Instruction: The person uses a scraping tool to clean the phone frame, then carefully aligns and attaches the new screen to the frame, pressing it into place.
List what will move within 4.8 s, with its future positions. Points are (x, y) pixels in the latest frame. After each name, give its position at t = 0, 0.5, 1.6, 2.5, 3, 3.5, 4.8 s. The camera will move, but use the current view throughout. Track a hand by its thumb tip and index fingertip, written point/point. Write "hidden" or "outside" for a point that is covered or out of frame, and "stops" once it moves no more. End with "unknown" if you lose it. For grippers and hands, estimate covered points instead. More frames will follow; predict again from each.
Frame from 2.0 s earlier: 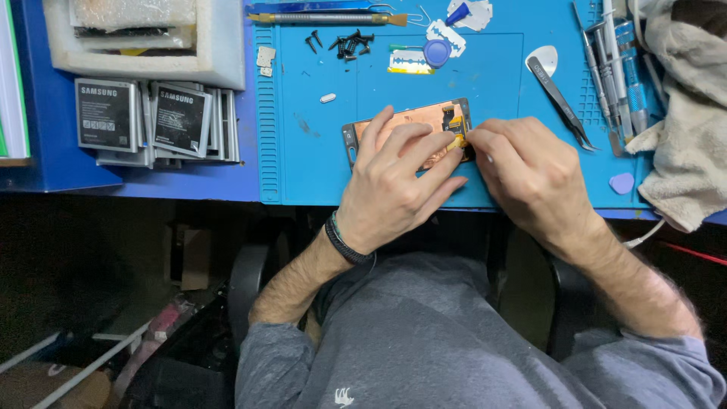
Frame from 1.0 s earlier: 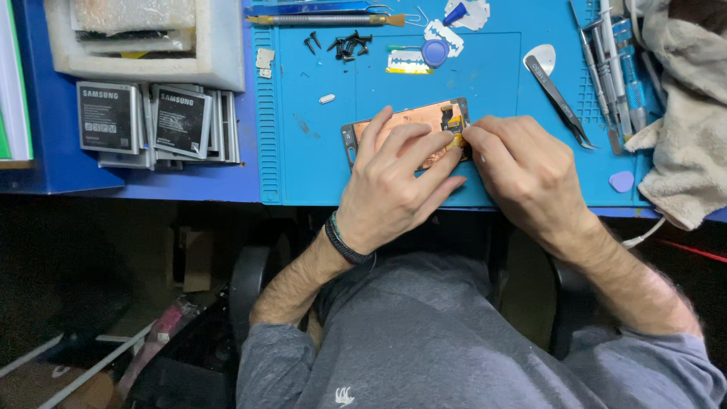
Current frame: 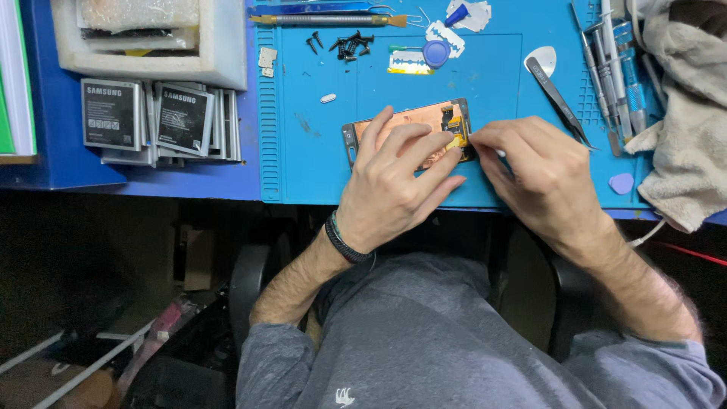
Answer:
white cotton swab: (501, 153) (549, 120) (498, 110) (480, 113) (480, 115) (471, 117) (469, 116)
left hand: (463, 176)/(456, 151) (464, 178)/(454, 153) (457, 166)/(448, 150) (460, 168)/(443, 156) stops
right hand: (480, 141)/(479, 141) (516, 115)/(528, 120) (498, 107)/(490, 103) (480, 108)/(481, 105) (480, 109)/(481, 108) (469, 115)/(475, 113) (470, 110)/(473, 109)

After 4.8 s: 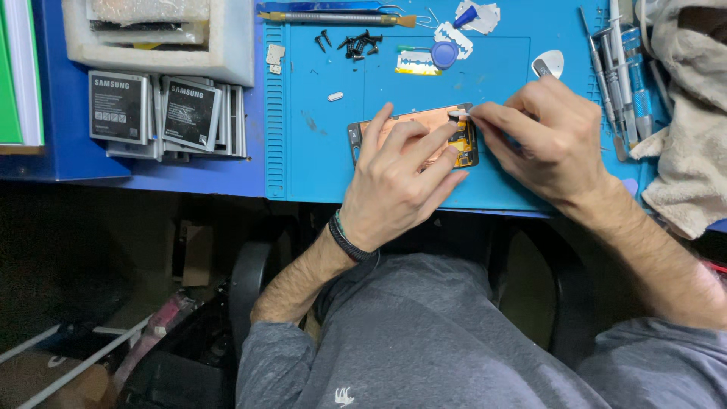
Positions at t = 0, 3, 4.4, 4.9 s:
clear plastic tub of cotton swabs: hidden (418, 6) (400, 21) (396, 30)
left hand: (467, 169)/(448, 156) outside outside unknown
right hand: (476, 112)/(479, 110) (402, 60)/outside unknown

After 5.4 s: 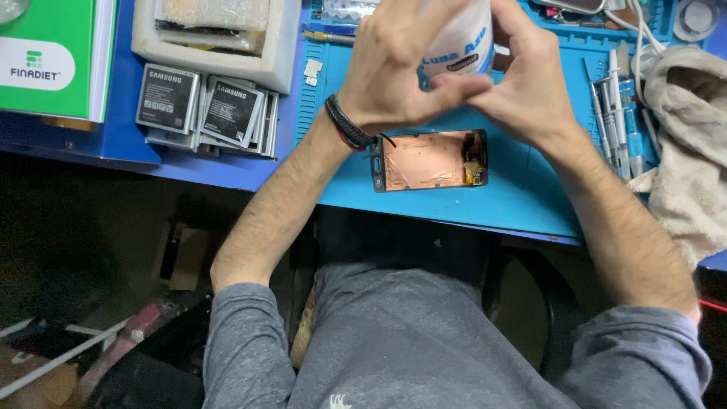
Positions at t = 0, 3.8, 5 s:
left hand: (482, 75)/outside (430, 166)/(430, 131) (430, 167)/(426, 115)
right hand: (442, 77)/(460, 25) (613, 173)/(617, 168) (555, 144)/(557, 138)

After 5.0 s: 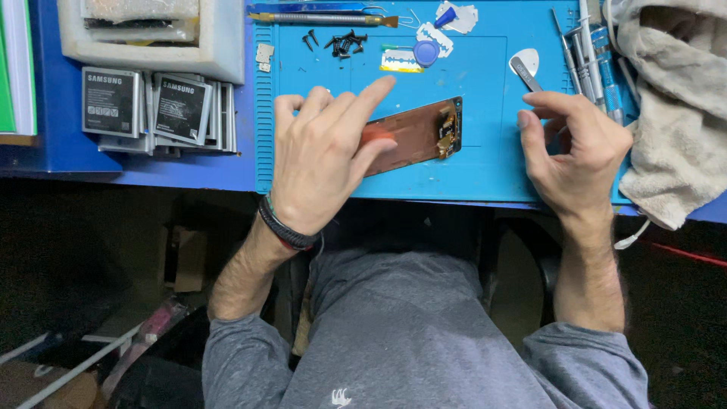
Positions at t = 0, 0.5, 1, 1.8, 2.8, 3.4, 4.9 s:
copper-backed phone screen: (402, 137) (437, 96) (445, 121) (437, 134) (441, 144) (440, 144) (454, 149)
left hand: (399, 147)/(386, 91) (398, 117)/(388, 119) (417, 161)/(413, 175) (397, 135)/(399, 130) (341, 37)/(326, 36) (389, 110)/(388, 118) (386, 103)/(384, 74)
right hand: (529, 108)/(531, 102) (474, 153)/(466, 119) (462, 146)/(466, 118) (460, 153)/(463, 123) (470, 145)/(471, 122) (468, 143)/(467, 125) (477, 125)/(462, 119)

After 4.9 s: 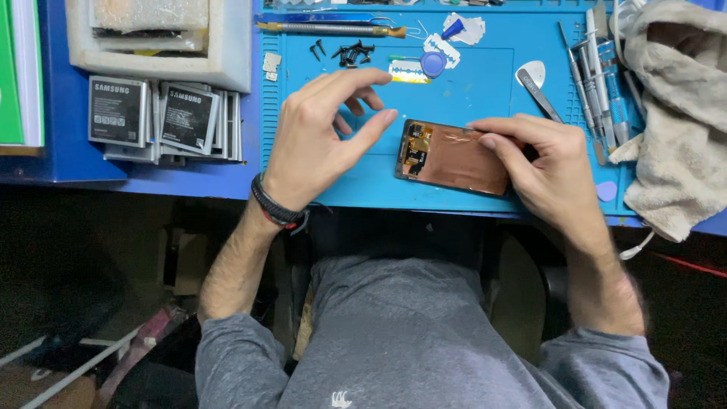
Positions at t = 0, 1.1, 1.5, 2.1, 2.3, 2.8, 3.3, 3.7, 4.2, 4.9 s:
copper-backed phone screen: (461, 159) (447, 156) stops
black curved tweezers: (545, 105) (653, 56) (560, 50) (460, 65) (449, 64) (452, 65) (453, 64) (462, 63) (459, 62) (465, 61)
left hand: (395, 114)/(393, 85) (429, 154)/(408, 140) (428, 152)/(407, 136) (431, 156)/(403, 137) stops
right hand: (484, 135)/(469, 129) (627, 88)/(642, 67) (519, 72)/(533, 56) (424, 111)/(431, 91) (413, 112)/(426, 92) (414, 114)/(430, 99) (414, 112)/(430, 99) (421, 112)/(437, 98) stops

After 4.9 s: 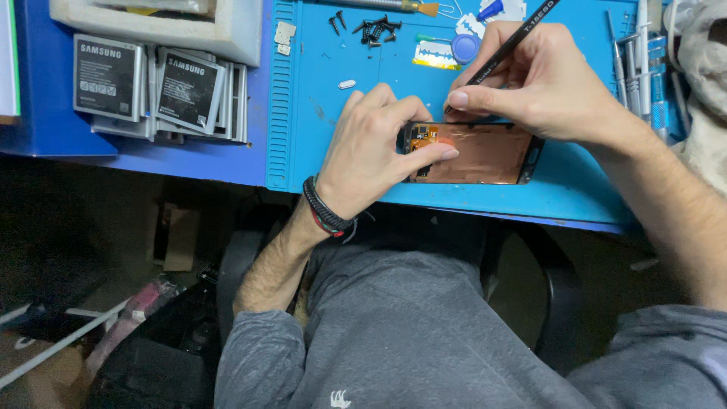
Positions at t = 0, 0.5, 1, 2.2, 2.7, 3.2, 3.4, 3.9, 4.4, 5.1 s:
black curved tweezers: (505, 49) (508, 48) (521, 55) (530, 81) (526, 83) (530, 80) (521, 76) (524, 78) (550, 82) (564, 84)
right hand: (451, 103)/(469, 88) (455, 102)/(473, 89) (466, 100)/(493, 85) (470, 106)/(491, 97) (468, 110)/(489, 100) (470, 111)/(494, 100) (461, 110)/(486, 98) (463, 112)/(488, 100) (486, 114)/(512, 106) (501, 117)/(526, 108)

